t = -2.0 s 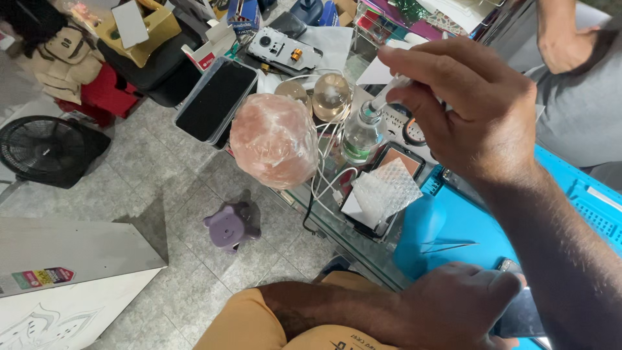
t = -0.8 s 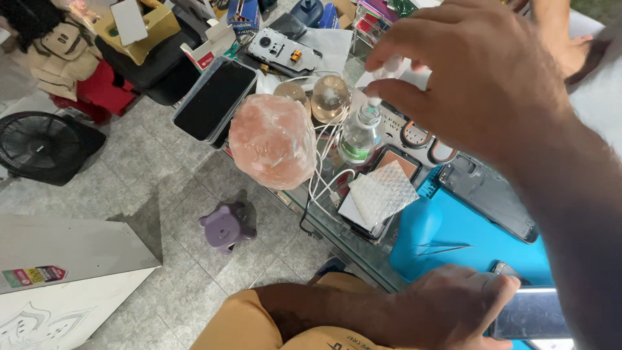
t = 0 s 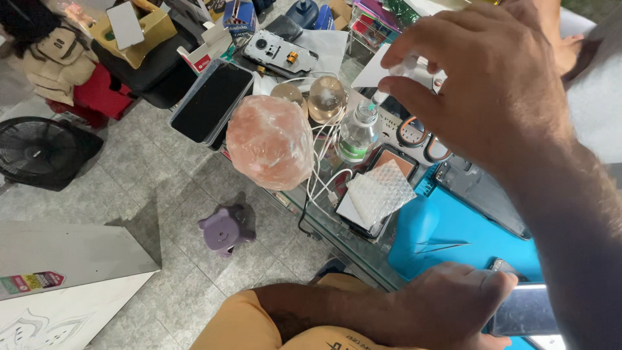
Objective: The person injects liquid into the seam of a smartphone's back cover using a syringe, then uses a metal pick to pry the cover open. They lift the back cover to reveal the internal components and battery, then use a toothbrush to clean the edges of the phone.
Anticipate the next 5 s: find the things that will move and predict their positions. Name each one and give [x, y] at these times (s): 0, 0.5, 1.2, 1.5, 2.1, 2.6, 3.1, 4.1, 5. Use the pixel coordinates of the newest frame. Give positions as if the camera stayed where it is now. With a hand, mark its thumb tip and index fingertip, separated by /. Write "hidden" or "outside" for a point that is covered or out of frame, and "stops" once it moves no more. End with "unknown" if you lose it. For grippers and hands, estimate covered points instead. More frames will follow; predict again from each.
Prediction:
clear syringe with green needle hub: [396, 74] [384, 93] [377, 99] [379, 92] [384, 82] [441, 88] [460, 114] outside outside
dark blue Samsung smartphone: [527, 311] [524, 312] [525, 310] [522, 310] [521, 310] [520, 312] [523, 310] [561, 309] [562, 300]
left hand: outside/[505, 281] [506, 349]/[505, 280] outside/[507, 282] [509, 349]/[502, 282] [506, 349]/[504, 279] [507, 346]/[514, 278] [509, 345]/[514, 281] [512, 336]/[523, 283] [516, 331]/[518, 274]
right hand: [381, 84]/[395, 70] [368, 101]/[374, 88] [363, 111]/[366, 94] [360, 105]/[371, 90] [363, 94]/[373, 74] [455, 85]/[477, 78] [471, 112]/[488, 108] outside outside

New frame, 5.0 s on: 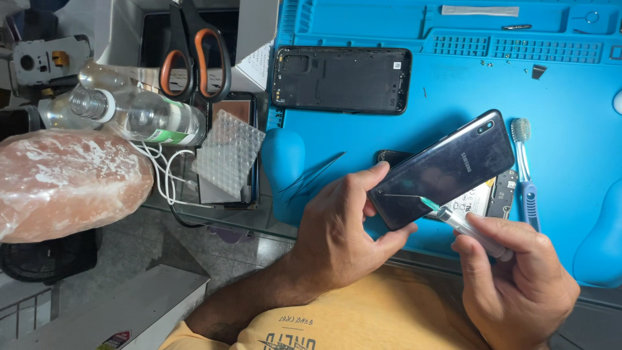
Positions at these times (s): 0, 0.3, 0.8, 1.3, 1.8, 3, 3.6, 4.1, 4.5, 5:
clear syringe with green needle hub: [471, 229] [469, 229] [467, 229] [465, 230] [476, 227] [469, 229] [482, 231] [504, 228] [498, 226] [498, 227]
left hand: [412, 226]/[384, 168] [414, 226]/[384, 167] [412, 225]/[384, 169] [413, 226]/[385, 170] [412, 224]/[383, 168] [411, 226]/[384, 167] [412, 225]/[381, 165] [426, 220]/[387, 152] [416, 235]/[375, 169] [408, 238]/[401, 198]
right hand: [463, 235]/[481, 220] [462, 234]/[480, 219] [461, 234]/[479, 219] [459, 234]/[475, 221] [463, 229]/[492, 220] [456, 232]/[481, 219] [467, 228]/[497, 220] [487, 233]/[526, 227] [485, 231]/[517, 221] [487, 230]/[515, 222]

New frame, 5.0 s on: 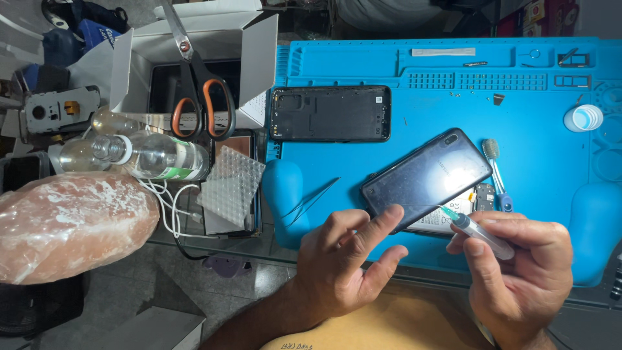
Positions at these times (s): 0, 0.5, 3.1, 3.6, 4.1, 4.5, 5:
clear syringe with green needle hub: [480, 235] [480, 234] hidden hidden [498, 264] [480, 251] [479, 252]
left hand: [403, 252]/[392, 215] [409, 249]/[398, 211] [399, 252]/[393, 227] [412, 248]/[370, 186] [394, 236]/[369, 199] [381, 237]/[377, 218] [377, 236]/[377, 215]

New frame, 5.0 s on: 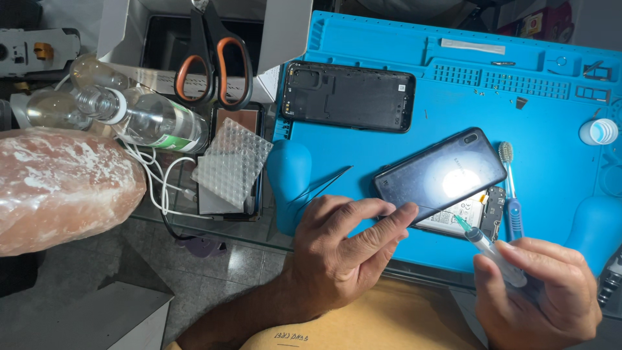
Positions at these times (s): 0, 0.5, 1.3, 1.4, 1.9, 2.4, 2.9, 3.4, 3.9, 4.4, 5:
clear syringe with green needle hub: [494, 255] [494, 255] [490, 276] [490, 288] [496, 294] [504, 233] [500, 253] [479, 255] [523, 253] [456, 280] [442, 279]
blue toothbrush: [513, 208] [513, 208] [513, 208] [513, 208] [513, 208] [513, 208] [513, 208] [529, 215] [512, 207] stops
left hand: [402, 230]/[410, 210] [401, 232]/[408, 207] [411, 235]/[394, 215] [409, 235]/[394, 215] [410, 236]/[397, 215] [408, 237]/[395, 216] [408, 237]/[394, 218] [406, 230]/[394, 218] [407, 238]/[393, 215] [433, 286]/[446, 266] [419, 273]/[425, 254]
right hand: [477, 250]/[508, 247] [479, 250]/[509, 249] [467, 274]/[505, 274] [468, 282]/[506, 284] [475, 294]/[516, 291] [507, 239]/[526, 230] [485, 247]/[514, 245] [468, 255]/[493, 250] [508, 250]/[537, 245] [447, 282]/[462, 272] [506, 277]/[544, 248]

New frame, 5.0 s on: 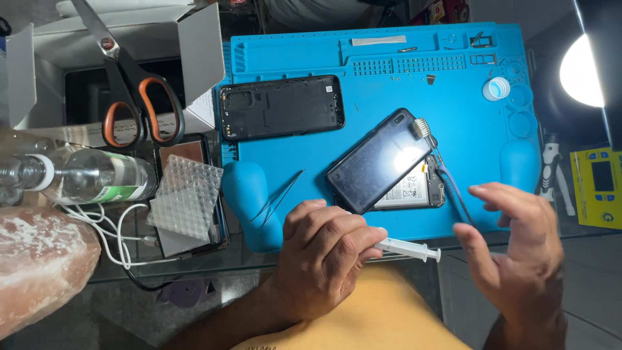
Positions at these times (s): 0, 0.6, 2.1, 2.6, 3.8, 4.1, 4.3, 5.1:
clear syringe with green needle hub: [400, 248] [402, 257] [440, 197] [429, 199] [432, 192] [428, 191] [428, 191] [419, 168]
blue toothbrush: [442, 171] [485, 140] [475, 133] stops
left hand: [381, 249]/[381, 231] [384, 258]/[384, 238] [380, 215]/[308, 162] [378, 213]/[312, 161] [365, 210]/[331, 190] [379, 216]/[331, 177] [382, 213]/[328, 173] [383, 216]/[328, 171]
right hand: [456, 230]/[476, 195] [506, 172]/[508, 170] [424, 199]/[437, 181] [417, 202]/[428, 182] [425, 191]/[429, 178] [418, 190]/[430, 179] [417, 191]/[433, 180] [411, 174]/[415, 163]

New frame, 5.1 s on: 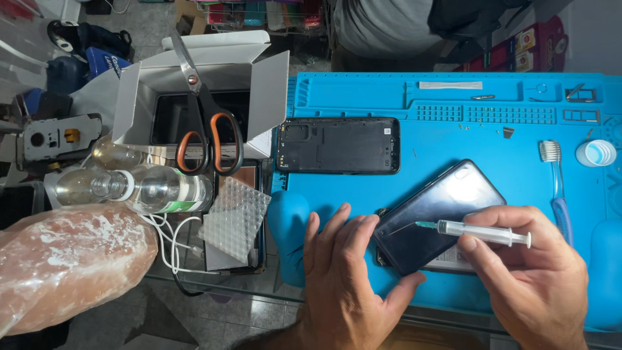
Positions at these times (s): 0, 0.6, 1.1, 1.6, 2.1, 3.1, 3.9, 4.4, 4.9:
clear syringe with green needle hub: [477, 232] [477, 244] [473, 244] [477, 243] [478, 244] [482, 240] [483, 241] [504, 240] [490, 247]
left hand: [427, 278]/[371, 221] [425, 277]/[369, 221] [425, 276]/[369, 222] [424, 280]/[372, 235] [424, 281]/[370, 233] [426, 287]/[375, 237] [431, 281]/[369, 216] [429, 274]/[368, 223] [430, 275]/[369, 225]
right hand: [466, 237]/[473, 225] [466, 247]/[477, 234] [460, 248]/[472, 235] [466, 244]/[477, 234] [467, 246]/[478, 234] [472, 243]/[481, 232] [469, 242]/[482, 231] [491, 237]/[506, 231] [482, 247]/[501, 235]

